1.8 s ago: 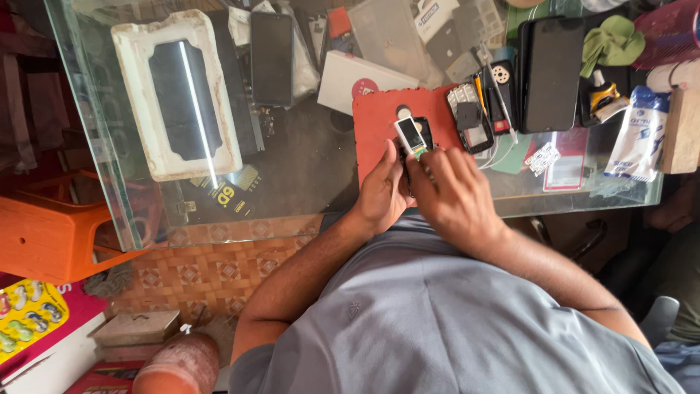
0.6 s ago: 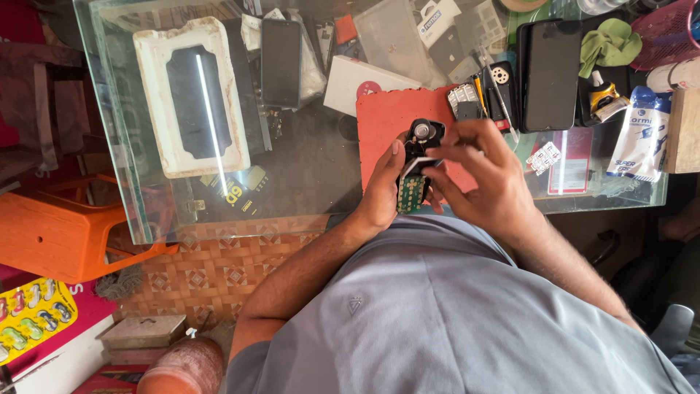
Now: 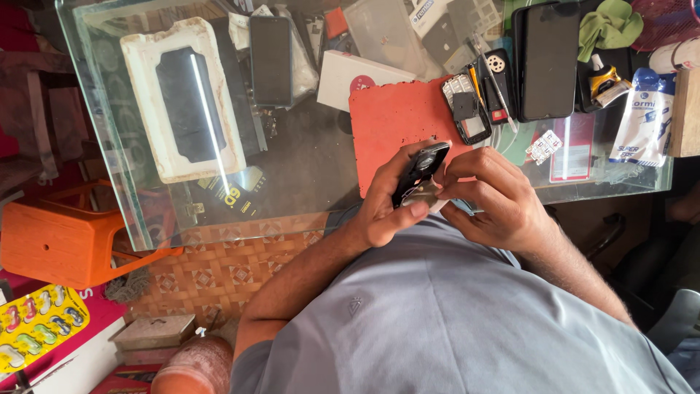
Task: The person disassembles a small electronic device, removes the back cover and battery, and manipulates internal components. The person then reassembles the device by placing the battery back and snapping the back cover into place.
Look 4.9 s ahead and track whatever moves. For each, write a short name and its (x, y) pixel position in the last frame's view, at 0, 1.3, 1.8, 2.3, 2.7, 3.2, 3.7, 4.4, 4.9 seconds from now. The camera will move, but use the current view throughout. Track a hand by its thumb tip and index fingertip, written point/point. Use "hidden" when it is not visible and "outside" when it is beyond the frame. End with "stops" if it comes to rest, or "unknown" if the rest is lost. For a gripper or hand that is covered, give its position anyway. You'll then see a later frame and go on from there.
opened black keypad phone body: (420, 178) (419, 168) (412, 158) (411, 160) (415, 159) (426, 184) (426, 193) (431, 195) (433, 200)
left hand: (420, 206)/(438, 148) (421, 200)/(436, 145) (388, 140)/(433, 134) (381, 125)/(437, 128) (382, 126)/(443, 130) (431, 179)/(456, 164) (429, 175)/(465, 171) (426, 184)/(460, 191) (430, 196)/(458, 193)
right hand: (439, 201)/(448, 188) (439, 178)/(441, 163) (425, 198)/(420, 170) (427, 180)/(426, 173) (417, 215)/(419, 186) (447, 163)/(454, 158) (445, 163)/(445, 155) (435, 169)/(447, 157) (436, 174)/(448, 165)

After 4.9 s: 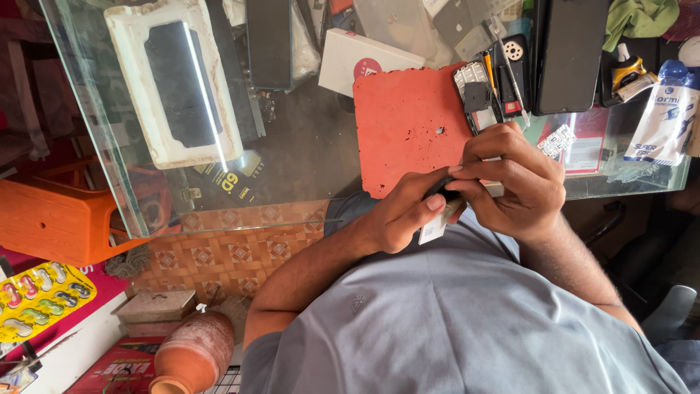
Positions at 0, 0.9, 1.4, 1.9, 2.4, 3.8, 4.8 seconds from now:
left hand: (437, 199)/(467, 194) (439, 200)/(466, 196) (436, 182)/(467, 197) (445, 189)/(451, 203) (448, 201)/(472, 201) (435, 180)/(461, 201) (443, 194)/(476, 195)
right hand: (445, 175)/(459, 167) (452, 176)/(462, 171) (454, 162)/(467, 167) (439, 171)/(466, 178) (454, 181)/(469, 174) (455, 163)/(468, 173) (455, 180)/(480, 164)

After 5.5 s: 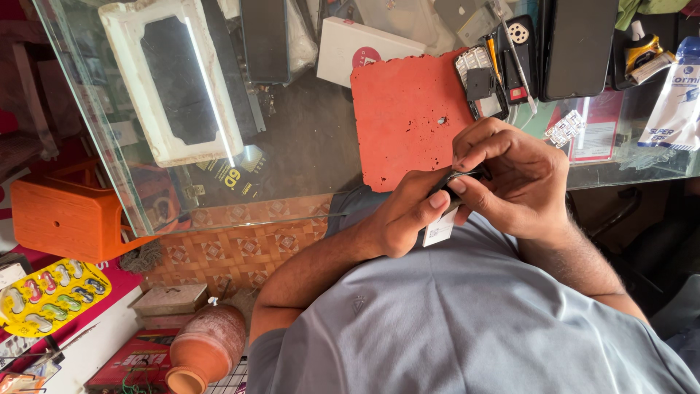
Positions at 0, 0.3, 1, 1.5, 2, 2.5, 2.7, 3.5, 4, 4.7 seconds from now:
opened black keypad phone body: (445, 199) (444, 199) (431, 173) (432, 172) (435, 175) (439, 176) (439, 177) (443, 176) (404, 165) (409, 163)
left hand: (443, 196)/(464, 209) (438, 185)/(468, 206) (431, 165)/(453, 149) (441, 167)/(454, 132) (430, 163)/(453, 141) (438, 164)/(462, 146) (436, 161)/(459, 150) (446, 166)/(460, 161) (399, 140)/(417, 144) (414, 149)/(424, 141)
right hand: (455, 180)/(464, 169) (454, 179)/(457, 146) (482, 162)/(481, 145) (464, 144)/(461, 136) (449, 165)/(462, 148) (455, 147)/(472, 143) (458, 151)/(474, 143) (461, 161)/(466, 151) (537, 46)/(531, 33) (518, 75)/(522, 59)

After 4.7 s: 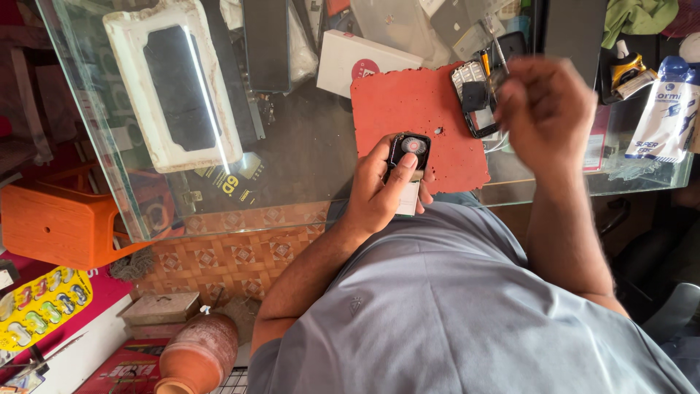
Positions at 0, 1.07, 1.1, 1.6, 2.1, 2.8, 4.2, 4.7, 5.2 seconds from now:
opened black keypad phone body: (407, 171) (422, 172) (422, 174) (427, 180) (426, 179) (421, 170) (403, 169) (410, 175) (418, 178)
round perforated speaker grille: hidden (426, 155) (426, 158) (432, 168) (431, 167) (423, 148) (415, 141) (422, 150) hidden
small black square plastic cover: (475, 95) (475, 95) (475, 95) (475, 95) (475, 95) (475, 95) (475, 95) (480, 107) (429, 158)
left hand: (413, 157)/(421, 150) (424, 165)/(436, 142) (424, 166)/(436, 143) (426, 171)/(438, 154) (430, 167)/(438, 152) (417, 152)/(428, 140) (405, 155)/(406, 112) (408, 175)/(412, 116) (410, 181)/(422, 118)
right hand: (511, 89)/(515, 74) (435, 156)/(448, 140) (436, 157)/(447, 138) (441, 168)/(447, 155) (445, 165)/(450, 153) (454, 160)/(446, 135) (486, 117)/(499, 88) (479, 110)/(495, 99) (454, 164)/(467, 148)

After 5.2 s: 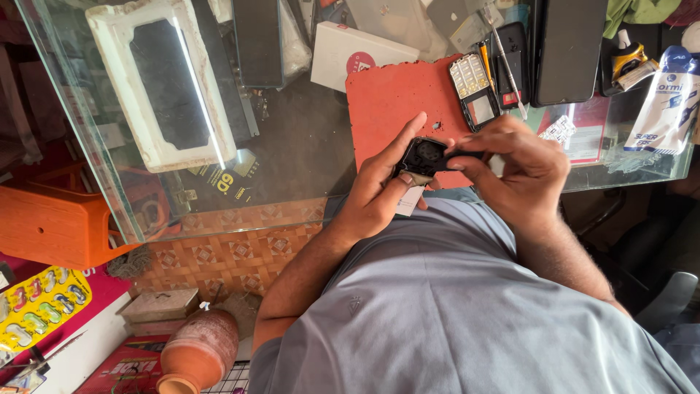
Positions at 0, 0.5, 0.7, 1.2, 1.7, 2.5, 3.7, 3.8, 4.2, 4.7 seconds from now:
opened black keypad phone body: (417, 174) (419, 173) (420, 174) (429, 184) (449, 192) (442, 195) (453, 196) (456, 196) (442, 200) (444, 189)
small black square plastic cover: (428, 155) (423, 159) (423, 160) (431, 166) (455, 186) (447, 189) (461, 188) (463, 188) (450, 179) (448, 171)
left hand: (408, 177)/(420, 112) (411, 175)/(419, 109) (413, 175)/(422, 110) (423, 175)/(435, 129) (436, 193)/(443, 142) (427, 191)/(447, 158) (441, 200)/(445, 157) (441, 202)/(447, 159) (421, 194)/(436, 130) (421, 188)/(440, 131)
right hand: (453, 159)/(466, 142) (439, 158)/(442, 146) (441, 157)/(442, 144) (445, 161)/(448, 156) (453, 196)/(447, 172) (454, 192)/(451, 177) (451, 192)/(448, 183) (451, 190)/(452, 183) (476, 178)/(442, 163) (455, 174)/(440, 163)

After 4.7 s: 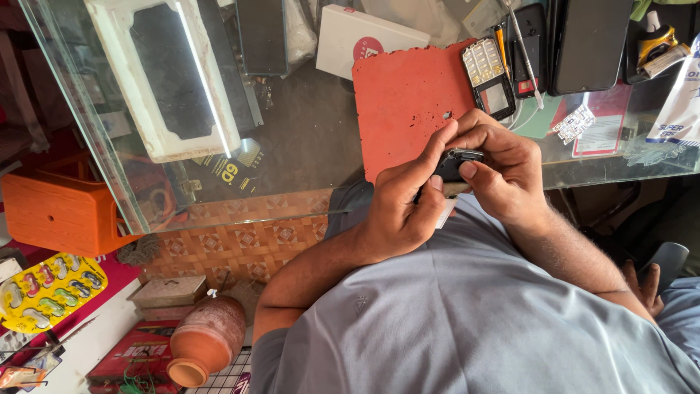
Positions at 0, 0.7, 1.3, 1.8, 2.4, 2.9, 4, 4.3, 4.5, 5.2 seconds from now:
opened black keypad phone body: (452, 183) (433, 170) (414, 150) (403, 138) (418, 136) (434, 144) (436, 165) (441, 168) (436, 170) (425, 171)
small black square plastic cover: (457, 165) (441, 146) (411, 113) (367, 128) (373, 132) hidden hidden hidden hidden hidden
left hand: (428, 182)/(449, 122) (430, 167)/(430, 111) (395, 129)/(410, 92) (385, 133)/(389, 104) (402, 133)/(402, 108) (419, 164)/(417, 147) (421, 208)/(430, 139) (404, 204)/(438, 146) (398, 176)/(436, 147) (396, 149)/(429, 150)
right hand: (464, 167)/(448, 155) (443, 162)/(455, 121) (448, 159)/(468, 114) (425, 166)/(444, 130) (444, 156)/(457, 120) (457, 153)/(490, 106) (452, 224)/(475, 195) (464, 162)/(486, 145) (449, 173)/(473, 162) (448, 166)/(466, 153)

